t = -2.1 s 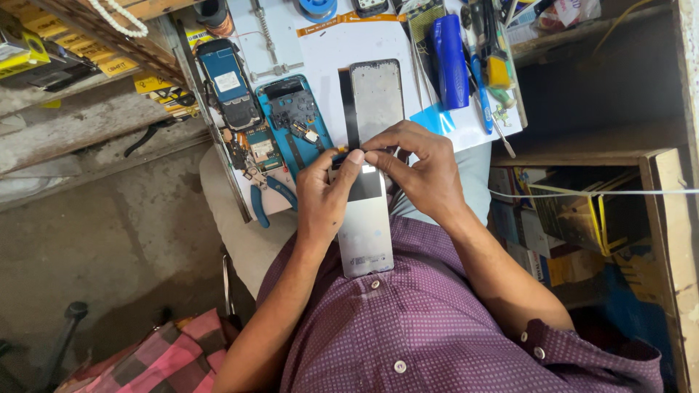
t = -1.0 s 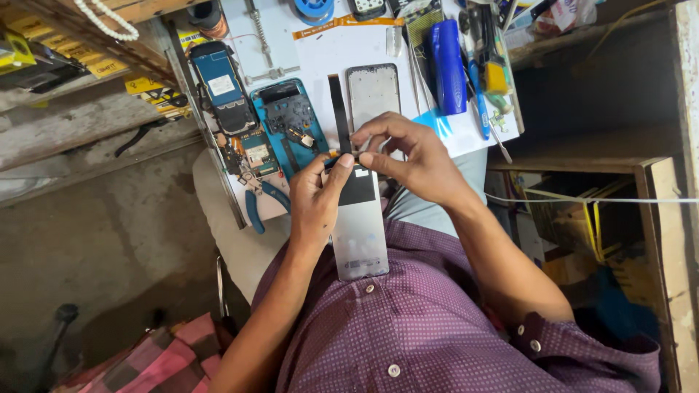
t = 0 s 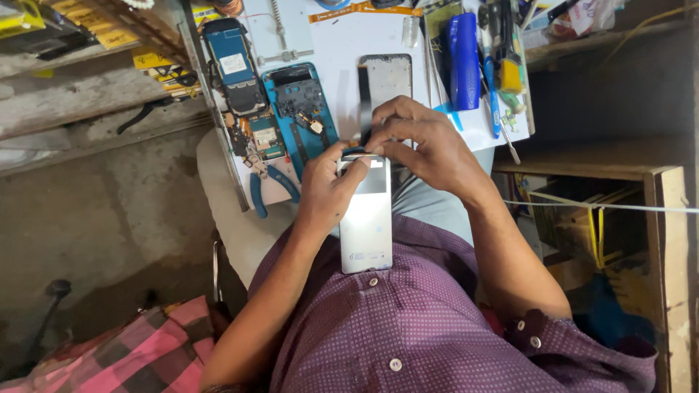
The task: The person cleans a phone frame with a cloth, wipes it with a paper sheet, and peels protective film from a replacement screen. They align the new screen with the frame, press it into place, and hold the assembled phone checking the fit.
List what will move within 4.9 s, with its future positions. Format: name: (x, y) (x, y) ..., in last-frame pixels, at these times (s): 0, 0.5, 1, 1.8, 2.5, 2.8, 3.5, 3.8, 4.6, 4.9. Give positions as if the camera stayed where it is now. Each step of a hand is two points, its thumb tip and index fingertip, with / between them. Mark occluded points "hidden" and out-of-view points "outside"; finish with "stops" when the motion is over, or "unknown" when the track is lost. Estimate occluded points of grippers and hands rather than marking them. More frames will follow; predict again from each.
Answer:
replacement phone screen with flex cable: (366, 214) (368, 212) (367, 209) (365, 157) (393, 95) (404, 88) (363, 87) (353, 70) (362, 85) (369, 100)
small blue film strip: hidden hidden (391, 99) (404, 65) stops
left hand: (368, 158)/(370, 151) (371, 156)/(371, 145) (371, 156)/(371, 143) (332, 111)/(321, 87) (339, 155)/(297, 71) (317, 123)/(348, 90) (366, 137)/(373, 96) (358, 115)/(365, 74) (367, 132)/(367, 71) (362, 129)/(370, 86)
right hand: (378, 154)/(371, 144) (374, 152)/(373, 143) (401, 102)/(410, 103) (445, 107)/(448, 79) (420, 116)/(438, 83) (432, 78)/(459, 21) (424, 82)/(440, 25) (406, 159)/(414, 133) (397, 171)/(396, 159) (387, 162)/(393, 151)

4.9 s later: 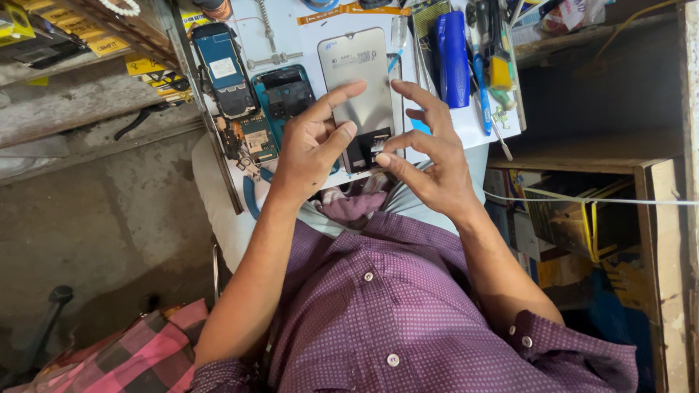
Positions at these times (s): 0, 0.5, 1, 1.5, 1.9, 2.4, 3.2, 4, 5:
replacement phone screen with flex cable: (359, 100) (367, 118) (360, 117) (349, 115) (353, 117) (355, 118) (356, 120) (354, 120) (334, 98)
left hand: (353, 129)/(361, 86) (371, 144)/(371, 129) (368, 136)/(364, 134) (356, 131)/(353, 129) (359, 132)/(356, 132) (360, 131)/(357, 131) (362, 133)/(358, 133) (360, 136)/(356, 133) (349, 151)/(342, 110)
right hand: (379, 161)/(385, 150) (377, 155)/(383, 148) (389, 152)/(382, 139) (381, 180)/(378, 137) (371, 186)/(377, 139) (373, 183)/(378, 141) (371, 181)/(378, 143) (372, 177)/(378, 145) (389, 135)/(404, 101)

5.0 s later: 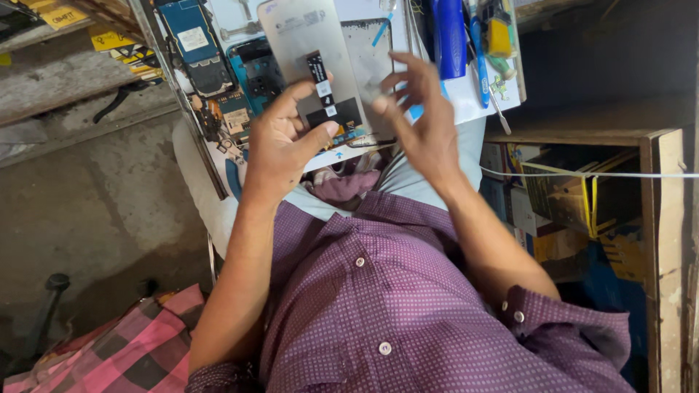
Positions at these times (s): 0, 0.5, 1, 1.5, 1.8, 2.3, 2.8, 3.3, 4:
replacement phone screen with flex cable: (315, 69) (306, 72) (308, 74) (317, 77) (335, 58) (366, 62) (366, 77) (366, 108) (370, 115)
left hand: (334, 127)/(324, 81) (327, 128)/(316, 82) (328, 131)/(319, 84) (331, 125)/(327, 85) (342, 102)/(343, 70) (363, 102)/(366, 74) (367, 85)/(363, 63) (348, 61)/(338, 28) (346, 63)/(343, 32)
right hand: (377, 107)/(392, 67) (400, 20)/(401, 7) unknown

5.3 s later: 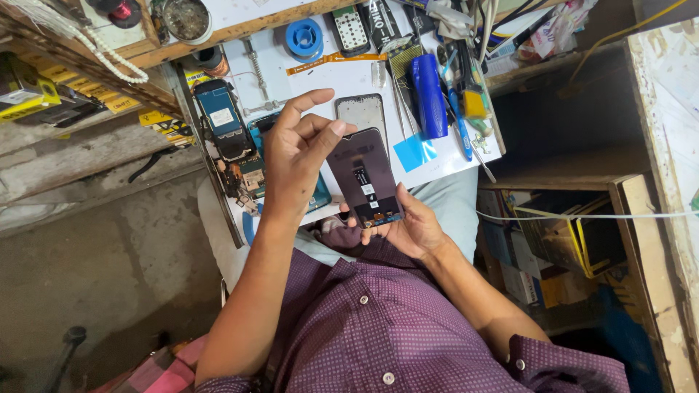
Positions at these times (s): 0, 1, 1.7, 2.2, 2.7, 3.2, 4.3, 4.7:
replacement phone screen with flex cable: (364, 178) (368, 178) (430, 144) (419, 144) (420, 143) (421, 142) (443, 105) (446, 109)
black-edged grey phone frame: (362, 116) (362, 116) (362, 116) (362, 116) (364, 143) (368, 144) (321, 111) (319, 87)
left hand: (343, 125)/(332, 94) (348, 129)/(317, 84) (348, 158)/(319, 128) (336, 138)/(313, 125) (330, 109)/(339, 125) (345, 110)/(356, 127) (280, 114)/(336, 81) (268, 84)/(335, 53)
right hand: (403, 182)/(355, 184) (406, 182)/(357, 185) (462, 159)/(416, 144) (452, 158)/(406, 150) (454, 156)/(407, 150) (456, 154)/(408, 146) (481, 127)/(419, 108) (483, 134)/(421, 118)

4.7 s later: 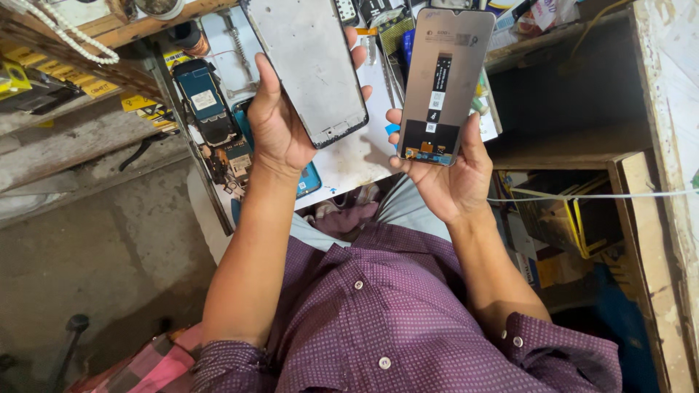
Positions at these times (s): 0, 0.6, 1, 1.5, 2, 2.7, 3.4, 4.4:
replacement phone screen with flex cable: (442, 87) (449, 89) (458, 85) (448, 73) (437, 75) (417, 80) (414, 75) (403, 90)
black-edged grey phone frame: (307, 63) (299, 66) (309, 76) (309, 83) (337, 110) (366, 141) (370, 152) (365, 164)
left hand: (253, 60)/(325, 27) (267, 88)/(305, 26) (280, 100)/(306, 41) (290, 114)/(299, 49) (306, 129)/(347, 72) (329, 152)/(384, 105) (329, 168)/(386, 115) (338, 165)/(371, 142)
right hand: (481, 114)/(417, 97) (455, 136)/(436, 93) (472, 130)/(443, 86) (466, 114)/(438, 79) (471, 109)/(428, 86) (465, 106)/(411, 102) (464, 106)/(415, 108) (414, 140)/(405, 99)

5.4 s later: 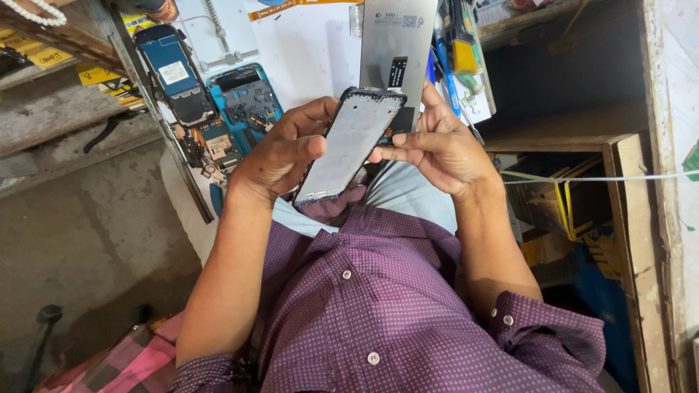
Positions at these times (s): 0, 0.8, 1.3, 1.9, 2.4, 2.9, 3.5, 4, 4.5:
replacement phone screen with flex cable: (394, 66) (397, 63) (396, 63) (430, 63) (416, 79) (395, 83) (390, 85) (374, 81) (345, 90)
black-edged grey phone frame: (349, 145) (351, 141) (353, 144) (305, 85) (308, 59) (301, 56) (297, 51) (284, 49) (263, 54)
left hand: (321, 143)/(354, 120) (316, 140)/(361, 108) (319, 140)/(364, 114) (264, 91)/(322, 44) (276, 80)/(304, 18) (281, 76)/(295, 19) (279, 70)/(289, 17) (274, 65)/(273, 18) (257, 80)/(251, 31)
right hand: (398, 136)/(396, 65) (428, 99)/(394, 70) (437, 94)/(392, 90) (454, 107)/(425, 67) (418, 150)/(425, 97) (407, 158)/(410, 109) (404, 159)/(404, 108) (388, 151)/(385, 104) (367, 155)/(360, 107)

